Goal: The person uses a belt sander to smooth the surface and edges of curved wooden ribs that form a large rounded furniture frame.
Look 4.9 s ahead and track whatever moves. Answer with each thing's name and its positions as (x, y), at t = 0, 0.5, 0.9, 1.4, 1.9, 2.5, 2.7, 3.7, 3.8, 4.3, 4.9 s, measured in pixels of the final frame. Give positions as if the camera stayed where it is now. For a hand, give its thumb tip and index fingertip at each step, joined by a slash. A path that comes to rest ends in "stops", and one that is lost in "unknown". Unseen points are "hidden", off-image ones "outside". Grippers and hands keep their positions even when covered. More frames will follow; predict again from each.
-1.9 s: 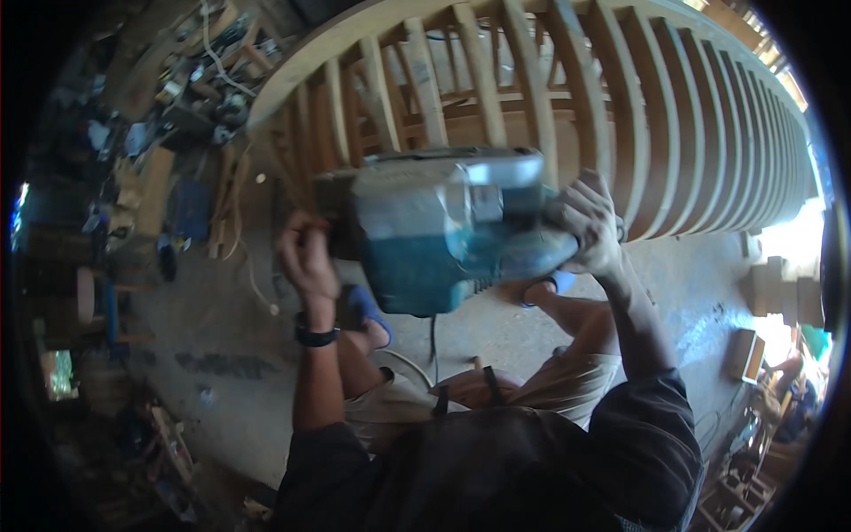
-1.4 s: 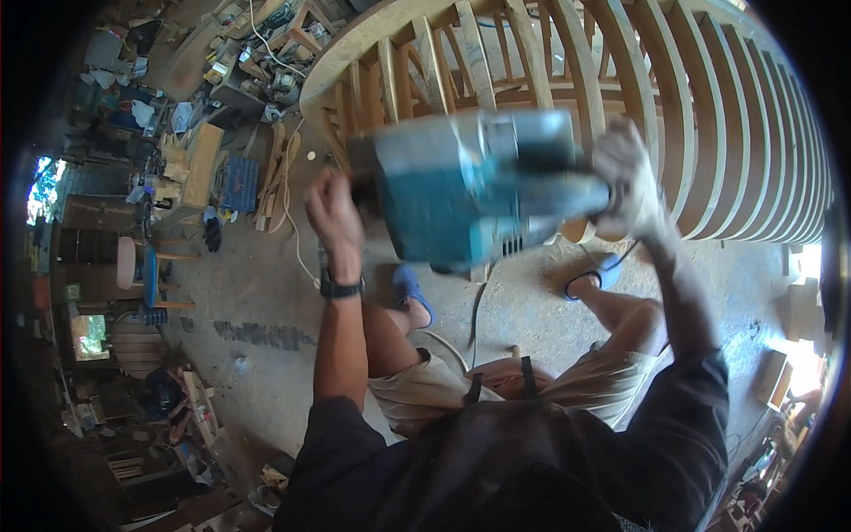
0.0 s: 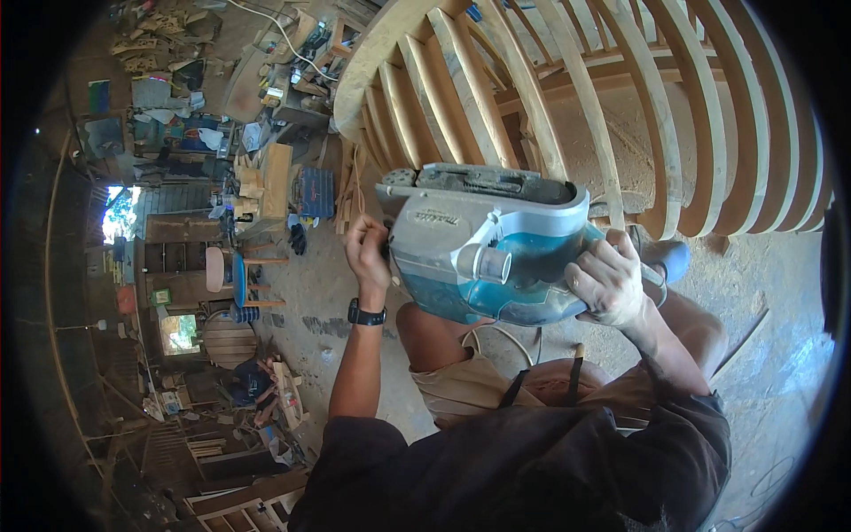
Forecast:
teal and silver belt sander: (485, 245) (452, 221) (456, 222) (466, 233) (422, 161) (513, 212) (515, 243) (444, 80) (456, 114) (516, 239) (481, 203)
left hand: (371, 223)/(378, 234) (348, 208)/(356, 224) (345, 203)/(355, 217) (357, 209)/(365, 223) (320, 148)/(340, 152) (420, 217)/(420, 221) (435, 254)/(436, 256) (339, 111)/(347, 99) (353, 145)/(363, 138) (438, 285)/(452, 278) (396, 236)/(414, 229)
right hand: (574, 298)/(573, 273) (551, 258)/(544, 240) (548, 264)/(548, 236) (561, 286)/(561, 265) (533, 153)/(514, 125) (627, 206)/(638, 191) (617, 242)/(628, 226) (573, 34)/(563, 5) (605, 70)/(595, 44) (622, 198)/(620, 181) (601, 155)/(580, 126)

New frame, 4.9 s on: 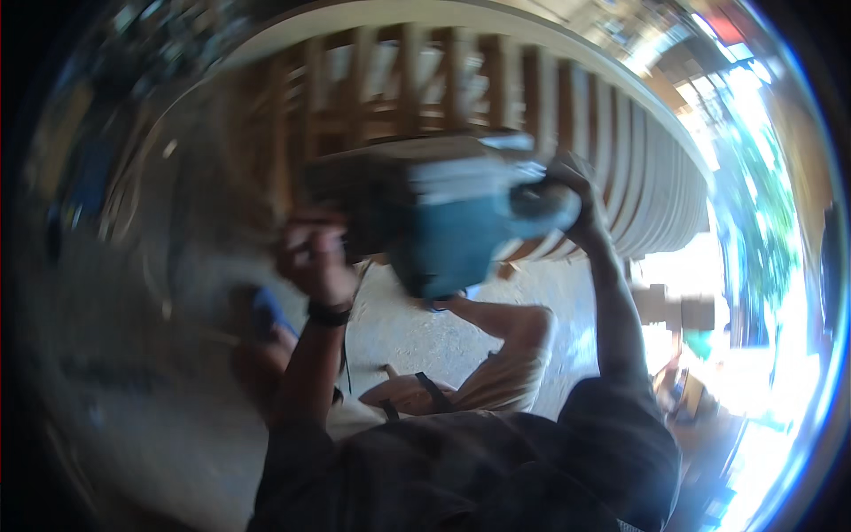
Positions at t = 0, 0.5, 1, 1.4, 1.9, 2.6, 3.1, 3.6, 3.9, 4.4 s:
teal and silver belt sander: (449, 213) (453, 231) (441, 110) (456, 224) (444, 73) (455, 235) (419, 74) (430, 212) (446, 244) (411, 78)
left hand: (322, 232)/(335, 227) (322, 269)/(328, 260) (275, 58)/(284, 61) (308, 234)/(314, 236) (282, 13)/(296, 25) (298, 232)/(299, 237) (248, 19)/(265, 35) (265, 194)/(274, 202) (295, 252)/(299, 254) (246, 21)/(258, 34)
right hand: (543, 200)/(541, 178) (536, 234)/(533, 208) (526, 151)/(537, 130) (537, 250)/(536, 219) (535, 108)/(547, 93) (530, 223)/(543, 223) (509, 107)/(531, 93) (519, 204)/(534, 212) (522, 235)/(537, 239) (508, 111)/(528, 95)

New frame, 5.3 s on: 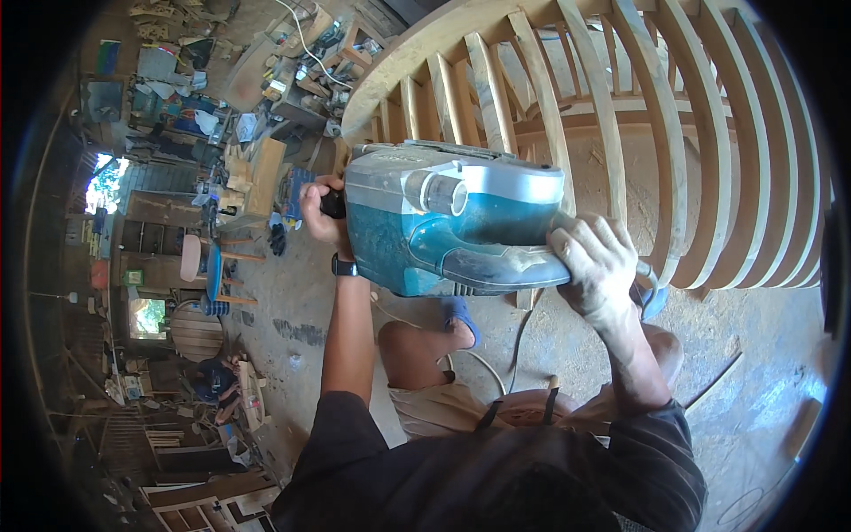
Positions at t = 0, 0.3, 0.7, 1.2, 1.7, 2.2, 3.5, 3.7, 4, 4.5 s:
teal and silver belt sander: (449, 217) (463, 235) (490, 258) (498, 195) (480, 245) (465, 190) (449, 123) (450, 165) (458, 226) (491, 254)
left hand: (308, 193)/(323, 194) (318, 210)/(332, 210) (361, 261)/(374, 257) (386, 203)/(383, 206) (375, 274)/(394, 271) (372, 226)/(355, 221) (319, 126)/(336, 128) (314, 164)/(329, 168) (333, 238)/(352, 240) (384, 274)/(400, 272)
right hand: (556, 257)/(560, 239) (565, 284)/(568, 267) (603, 263)/(612, 256) (651, 181)/(668, 170) (607, 202)/(620, 185) (594, 150)/(598, 125) (577, 98)/(592, 70) (588, 153)/(602, 132) (591, 192)/(608, 193) (619, 212)/(625, 228)

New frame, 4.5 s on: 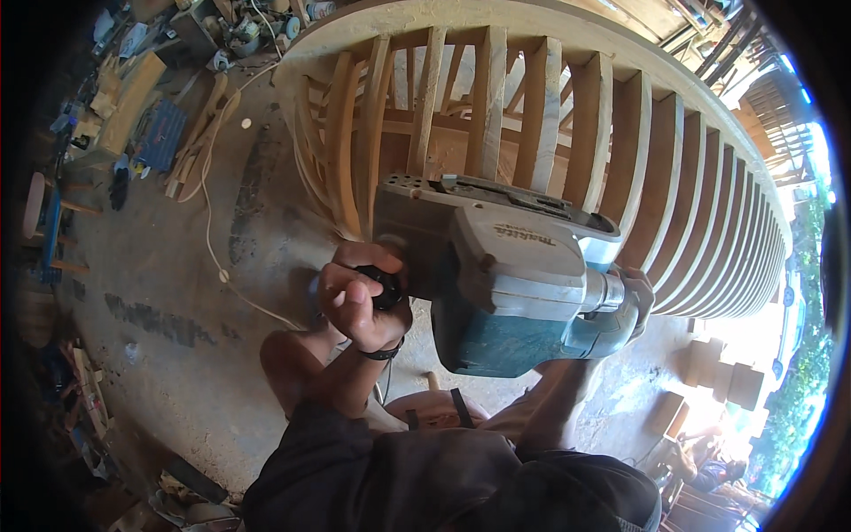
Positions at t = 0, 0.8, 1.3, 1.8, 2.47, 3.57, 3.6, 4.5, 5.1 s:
teal and silver belt sander: (516, 279) (510, 283) (518, 284) (531, 122) (503, 201) (505, 85) (505, 88) (470, 282) (473, 165)
left hand: (358, 285)/(369, 281) (375, 296)/(383, 282) (368, 279)/(380, 273) (326, 32)/(348, 47) (317, 167)/(325, 174) outside outside (315, 228)/(329, 221) (372, 3)/(380, 0)
right hand: (619, 260)/(623, 275) (613, 279)/(620, 291) (614, 283)/(623, 292) (628, 157)/(652, 135) (610, 237)/(609, 202) (613, 128)/(604, 84) (614, 137)/(605, 91) (553, 323)/(558, 317) (541, 279)/(555, 245)

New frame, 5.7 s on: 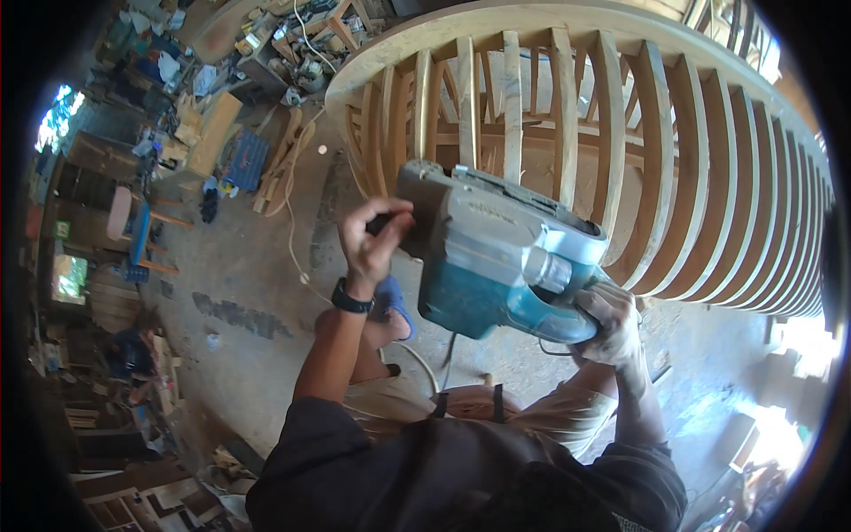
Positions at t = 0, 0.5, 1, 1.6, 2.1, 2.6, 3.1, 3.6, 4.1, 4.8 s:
teal and silver belt sander: (499, 255) (481, 239) (487, 86) (480, 236) (438, 235) (485, 244) (489, 244) (474, 239) (453, 240) (401, 250)
left hand: (403, 215)/(405, 207) (372, 237)/(375, 230) (378, 83)/(377, 81) (390, 248)/(384, 240) (354, 234)/(359, 227) (387, 249)/(390, 240) (389, 239)/(390, 230) (376, 231)/(380, 225) (336, 212)/(345, 207) (314, 241)/(318, 248)
right hand: (578, 322)/(577, 301) (584, 279)/(599, 239) (608, 88)/(602, 55) (599, 258)/(603, 224) (552, 252)/(564, 238) (588, 273)/(603, 244) (599, 263)/(628, 230) (564, 282)/(589, 264) (539, 309)/(581, 276) (506, 285)/(500, 287)

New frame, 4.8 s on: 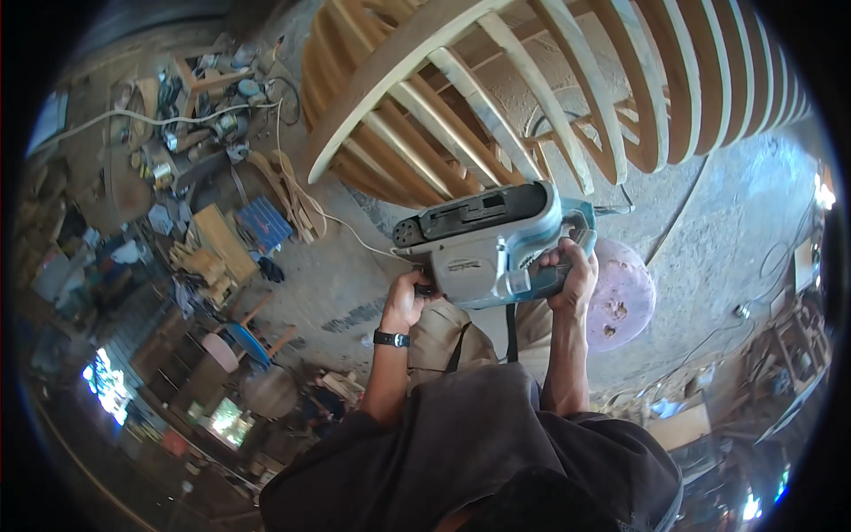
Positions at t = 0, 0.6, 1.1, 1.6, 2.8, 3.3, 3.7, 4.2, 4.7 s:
teal and silver belt sander: (485, 247) (458, 231) (485, 227) (486, 226) (497, 234) (468, 223) (461, 201) (504, 248) (477, 230)
left hand: (419, 274)/(426, 275) (387, 248)/(398, 251) (417, 242)/(421, 249) (418, 244)/(420, 255) (425, 255)/(428, 259) (388, 237)/(395, 248) (354, 216)/(368, 232) (438, 268)/(442, 270) (391, 252)/(399, 262)
right hand: (570, 239)/(566, 239) (540, 236)/(542, 228) (573, 222)/(569, 221) (578, 223)/(574, 226) (584, 238)/(582, 234) (566, 224)/(563, 221) (558, 207)/(556, 204) (579, 249)/(577, 247) (564, 235)/(562, 236)

